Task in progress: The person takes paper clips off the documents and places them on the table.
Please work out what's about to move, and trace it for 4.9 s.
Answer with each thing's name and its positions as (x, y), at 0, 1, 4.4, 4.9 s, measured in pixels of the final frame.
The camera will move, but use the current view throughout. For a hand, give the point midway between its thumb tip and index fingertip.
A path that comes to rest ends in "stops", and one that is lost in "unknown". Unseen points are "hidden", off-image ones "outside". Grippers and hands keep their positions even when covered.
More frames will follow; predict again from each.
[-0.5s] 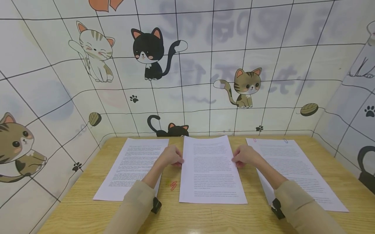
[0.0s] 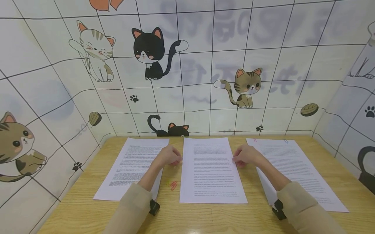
blue paper clip: (286, 141) (286, 141) (285, 136) (288, 129)
left hand: (183, 159) (199, 154) (257, 166) (255, 165)
right hand: (237, 160) (248, 151) unknown

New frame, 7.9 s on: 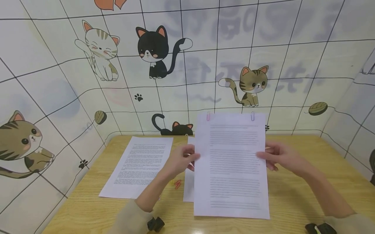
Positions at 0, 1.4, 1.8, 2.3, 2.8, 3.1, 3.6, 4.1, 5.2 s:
stack of printed white pages: (230, 162) (222, 166) (221, 169) (220, 174) (220, 175) (219, 174) (220, 174) (222, 172) (224, 170)
pink paper clip: (208, 117) (198, 123) (193, 130) (188, 137) (187, 140) (187, 139) (179, 133) (177, 137) (175, 166)
blue paper clip: (253, 116) (244, 121) (238, 124) (233, 128) (233, 130) (233, 128) (234, 126) (239, 125) (240, 123)
left hand: (199, 159) (192, 144) (188, 137) (190, 136) (189, 137) (188, 136) (180, 130) (179, 133) (178, 163)
right hand: (259, 154) (248, 155) (246, 158) (244, 162) (243, 163) (243, 162) (245, 161) (248, 159) (249, 157)

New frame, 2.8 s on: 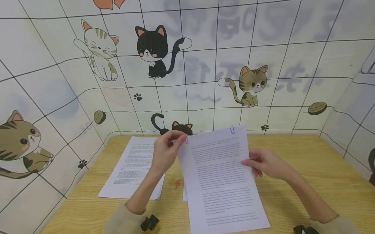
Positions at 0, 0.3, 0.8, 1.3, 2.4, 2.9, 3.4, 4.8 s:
pink paper clip: (186, 140) (187, 138) (178, 133) (176, 137) (174, 166) (172, 175) (168, 186) (167, 189)
blue paper clip: (232, 129) (232, 128) (234, 126) (238, 124) stops
left hand: (189, 137) (187, 135) (179, 130) (178, 133) (178, 163) (175, 173) (172, 183) (173, 170)
right hand: (243, 162) (242, 162) (244, 160) (247, 158) stops

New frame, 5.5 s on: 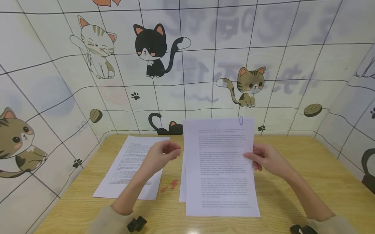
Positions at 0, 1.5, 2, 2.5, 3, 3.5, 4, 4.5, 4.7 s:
blue paper clip: (241, 120) (238, 122) (238, 123) (238, 126) (238, 120) (229, 126) (211, 137) (196, 149) (191, 154)
left hand: (182, 152) (229, 122) (239, 118) (242, 122) (239, 116) (231, 121) (213, 134) (199, 145) (194, 151)

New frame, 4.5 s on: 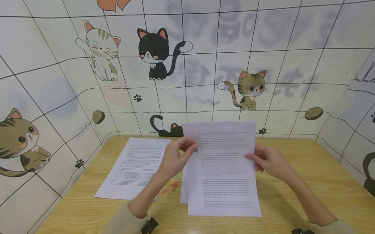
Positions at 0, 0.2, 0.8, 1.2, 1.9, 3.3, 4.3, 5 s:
stack of printed white pages: (221, 166) (222, 166) (221, 167) (221, 167) (221, 167) (221, 167) (220, 160) (229, 155)
blue paper clip: (197, 151) (192, 155) (183, 169) (176, 180) (171, 189) (170, 195) stops
left hand: (200, 147) (195, 152) (186, 167) (180, 177) (173, 188) (180, 163) (191, 160) (201, 157)
right hand: (247, 155) (247, 154) (246, 155) (246, 155) (246, 155) (246, 155) (251, 154) (260, 152)

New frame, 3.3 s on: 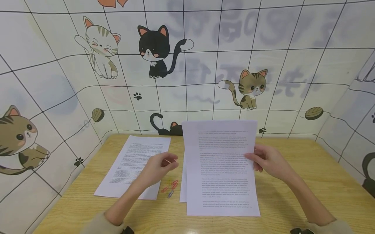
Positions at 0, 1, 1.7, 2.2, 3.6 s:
stack of printed white pages: (221, 166) (221, 159) (230, 154) (245, 154) hidden
left hand: (180, 162) (192, 159) (201, 156) (216, 156) unknown
right hand: (246, 154) (251, 153) (260, 152) (273, 147) unknown

